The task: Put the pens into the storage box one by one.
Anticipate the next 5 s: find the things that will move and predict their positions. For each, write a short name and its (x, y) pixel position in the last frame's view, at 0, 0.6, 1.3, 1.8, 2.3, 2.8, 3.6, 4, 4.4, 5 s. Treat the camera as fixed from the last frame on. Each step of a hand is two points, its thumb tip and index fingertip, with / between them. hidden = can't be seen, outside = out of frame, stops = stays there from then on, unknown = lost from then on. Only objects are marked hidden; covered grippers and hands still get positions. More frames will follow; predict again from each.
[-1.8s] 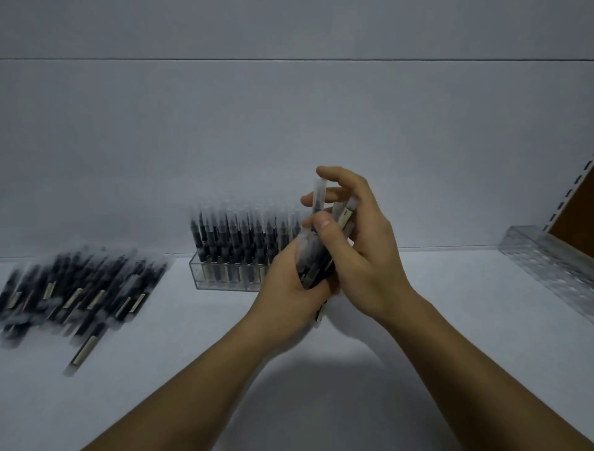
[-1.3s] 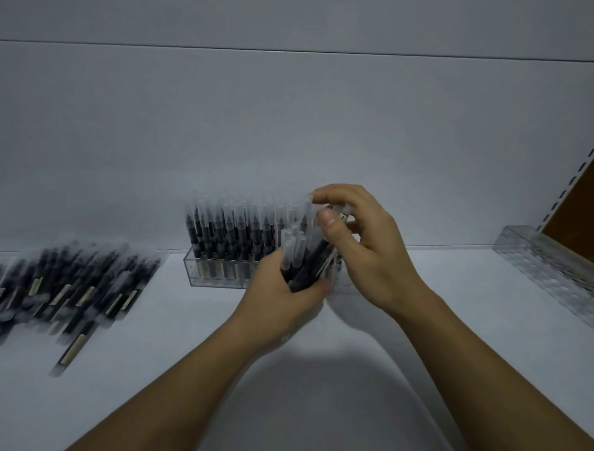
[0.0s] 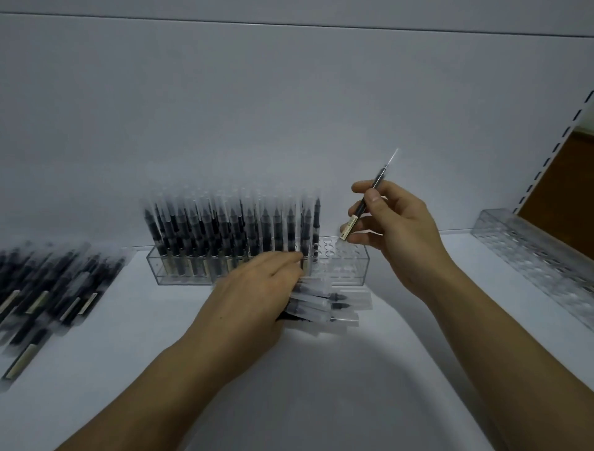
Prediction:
bunch of black pens with clear caps: (295, 303) (300, 304) (299, 302) (300, 305) (300, 304) (280, 264) (259, 265) (281, 289) (294, 300) (294, 291)
black pen with clear cap: (368, 197) (343, 202) (336, 206) (323, 224) (316, 236) hidden hidden hidden hidden hidden
black pen with clear cap: hidden hidden hidden hidden hidden hidden (310, 258) (362, 218) (341, 213) (318, 226)
left hand: (264, 323)/(292, 279) (275, 326)/(293, 285) (292, 301)/(308, 262) (286, 312)/(299, 277) (287, 306)/(303, 271) (301, 271)/(306, 269) (293, 261)/(294, 267) (267, 292)/(291, 288) (276, 295)/(313, 257) (271, 300)/(295, 269)
right hand: (369, 194)/(353, 191) (346, 193)/(363, 147) (334, 185)/(346, 144) (338, 183)/(328, 165) (324, 192)/(321, 182) (338, 215)/(330, 208) (329, 212)/(318, 213) (366, 188)/(363, 155) (354, 191)/(357, 164) (319, 209)/(325, 175)

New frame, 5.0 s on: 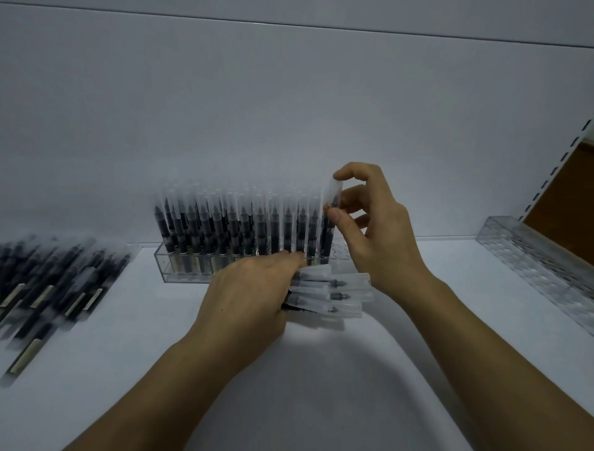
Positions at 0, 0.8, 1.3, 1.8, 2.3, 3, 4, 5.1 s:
bunch of black pens with clear caps: (302, 292) (289, 270) (284, 270) (290, 279) (308, 305) (307, 309) (301, 289) (272, 264)
black pen with clear cap: hidden hidden (323, 226) (382, 197) (372, 226) (376, 201) (333, 221) (333, 221)
left hand: (279, 300)/(303, 270) (300, 276)/(298, 268) (280, 276)/(282, 258) (276, 286)/(295, 269) (279, 314)/(301, 285) (280, 327)/(307, 293) (283, 286)/(304, 275) (299, 260)/(304, 257)
right hand: (330, 210)/(338, 177) (349, 206)/(326, 212) (373, 187)/(347, 190) (420, 178)/(407, 170) (388, 216)/(373, 209) (397, 179)/(389, 165) (349, 208)/(346, 190) (376, 187)/(372, 195)

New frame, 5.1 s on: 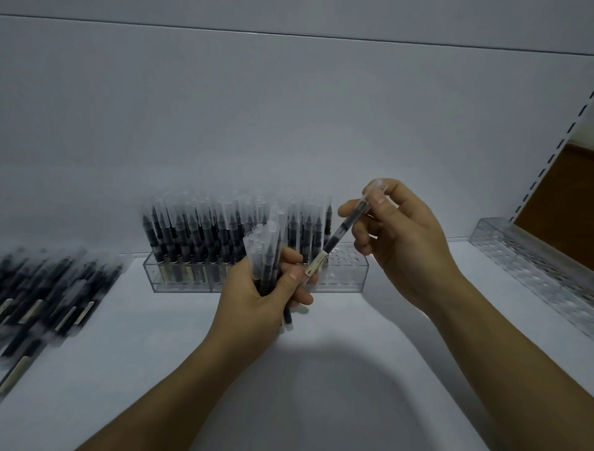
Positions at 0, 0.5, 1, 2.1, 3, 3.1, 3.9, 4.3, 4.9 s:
bunch of black pens with clear caps: (267, 272) (280, 274) (300, 293) (303, 295) (277, 277) (269, 271) (300, 319) stops
black pen with clear cap: (341, 232) (365, 217) (357, 218) (329, 239) hidden hidden hidden hidden hidden
black pen with clear cap: hidden hidden hidden hidden (310, 274) (315, 262) (354, 223) (339, 232) (327, 245)
left hand: (294, 267)/(299, 264) (297, 281)/(304, 269) (277, 301)/(314, 255) (284, 304)/(312, 280) (306, 283)/(320, 265) (297, 272)/(312, 254) (287, 335)/(315, 303) (289, 326)/(312, 301) (283, 321)/(309, 303)
right hand: (369, 193)/(365, 200) (391, 185)/(375, 189) (371, 198)/(371, 187) (323, 223)/(331, 194) (314, 244)/(310, 234) (327, 227)/(321, 215) (374, 195)/(369, 173) (348, 207)/(347, 177) (328, 226)/(328, 204)

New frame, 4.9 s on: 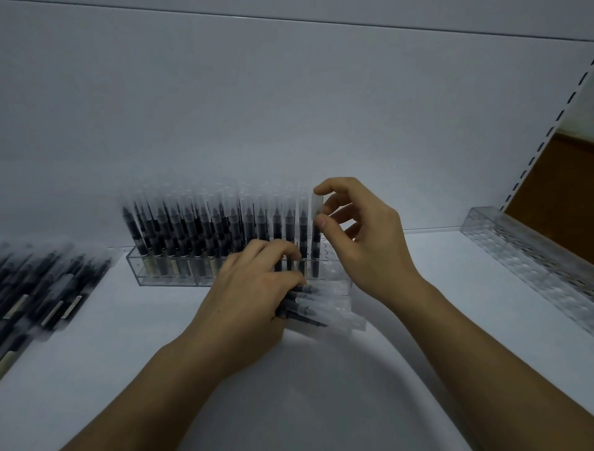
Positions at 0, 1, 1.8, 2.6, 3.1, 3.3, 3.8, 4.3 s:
bunch of black pens with clear caps: (292, 307) (278, 275) (302, 314) (300, 301) (298, 299) (276, 272) (280, 271) (269, 273)
black pen with clear cap: hidden (312, 227) (359, 204) (333, 217) (330, 226) stops
black pen with clear cap: hidden hidden hidden hidden hidden hidden (299, 269) (363, 212)
left hand: (274, 311)/(300, 294) (304, 278)/(297, 290) (274, 322)/(308, 290) (273, 303)/(311, 261) (270, 302)/(307, 259) (266, 274)/(302, 250) (310, 267)/(323, 262) (295, 265)/(309, 239)
right hand: (318, 216)/(317, 193) (333, 200)/(324, 195) (391, 167)/(384, 162) (340, 182)/(335, 171) (340, 192)/(337, 174) (363, 185)/(352, 176) (300, 231)/(297, 200) (384, 173)/(409, 151)

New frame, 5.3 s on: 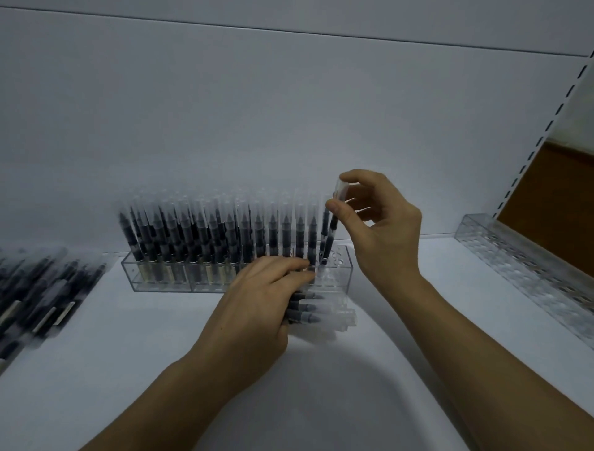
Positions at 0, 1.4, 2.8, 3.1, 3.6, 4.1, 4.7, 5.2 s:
bunch of black pens with clear caps: (297, 311) (273, 281) (297, 316) (297, 319) (300, 319) (295, 312) (279, 280) (278, 290)
black pen with clear cap: hidden (285, 276) (352, 218) (348, 218) (329, 238) (324, 244) hidden hidden
black pen with clear cap: hidden hidden hidden hidden hidden hidden (294, 270) (346, 226)
left hand: (269, 311)/(309, 272) (296, 285)/(314, 292) (275, 324)/(311, 272) (262, 323)/(307, 271) (272, 318)/(310, 281) (276, 306)/(303, 291) (307, 283)/(328, 283) (283, 283)/(313, 271)
right hand: (333, 199)/(343, 179) (288, 250)/(286, 241) (366, 184)/(365, 166) (358, 189)/(359, 172) (330, 213)/(351, 182) (326, 217)/(328, 199) (298, 253)/(298, 239) (360, 189)/(345, 167)

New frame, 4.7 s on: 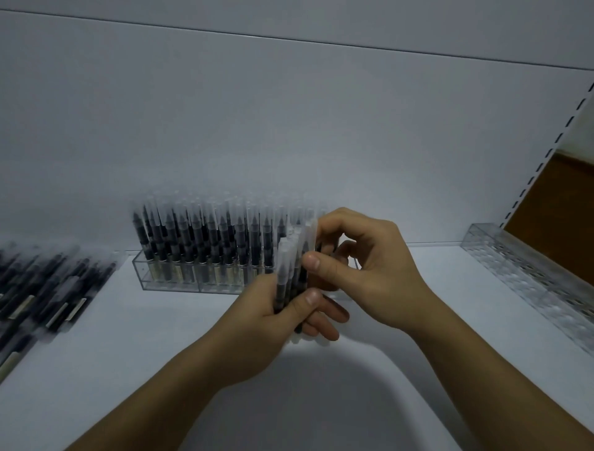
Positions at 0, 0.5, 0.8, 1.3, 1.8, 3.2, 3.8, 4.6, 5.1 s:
bunch of black pens with clear caps: (288, 284) (286, 293) (300, 315) (298, 313) (299, 312) (275, 274) (299, 315) (299, 308) (285, 297)
black pen with clear cap: (303, 274) (355, 232) (375, 215) (366, 216) (345, 237) (343, 238) (343, 238) hidden hidden
black pen with clear cap: hidden hidden hidden hidden hidden (340, 228) (372, 217) (346, 240) hidden
left hand: (315, 287)/(336, 288) (291, 286)/(321, 275) (289, 308)/(317, 274) (282, 313)/(316, 274) (284, 312)/(319, 277) (296, 274)/(315, 271) (295, 315)/(320, 278) (300, 307)/(322, 279) (303, 287)/(317, 294)
right hand: (308, 258)/(309, 244) (371, 197)/(356, 175) (393, 197)/(404, 159) (378, 206)/(385, 163) (354, 226)/(349, 195) (366, 197)/(365, 196) (385, 188)/(393, 181) (345, 220)/(354, 205) (334, 250)/(311, 236)

